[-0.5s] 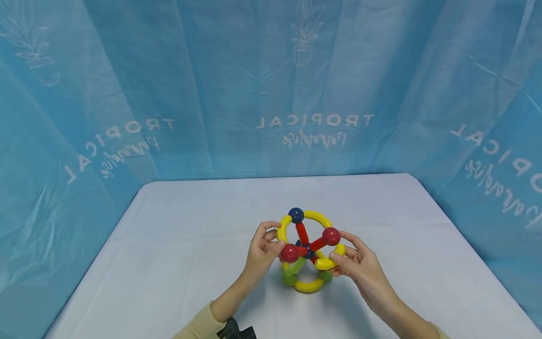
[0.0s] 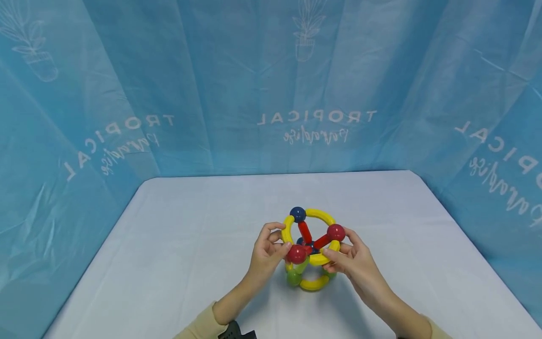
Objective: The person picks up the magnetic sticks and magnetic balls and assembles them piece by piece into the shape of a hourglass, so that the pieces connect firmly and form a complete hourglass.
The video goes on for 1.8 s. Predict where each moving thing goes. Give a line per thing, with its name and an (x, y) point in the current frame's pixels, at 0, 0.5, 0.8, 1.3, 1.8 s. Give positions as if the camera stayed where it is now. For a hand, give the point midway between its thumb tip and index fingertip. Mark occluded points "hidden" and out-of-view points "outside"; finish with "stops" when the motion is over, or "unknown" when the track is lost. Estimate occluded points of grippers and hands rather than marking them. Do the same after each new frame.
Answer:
curved yellow magnetic stick: (327, 256) (328, 255) (328, 255) (333, 259) (315, 251)
left hand: (284, 234) (285, 233) (287, 232) (288, 234) (275, 223)
right hand: (323, 237) (330, 225) (324, 219) (327, 223) (317, 221)

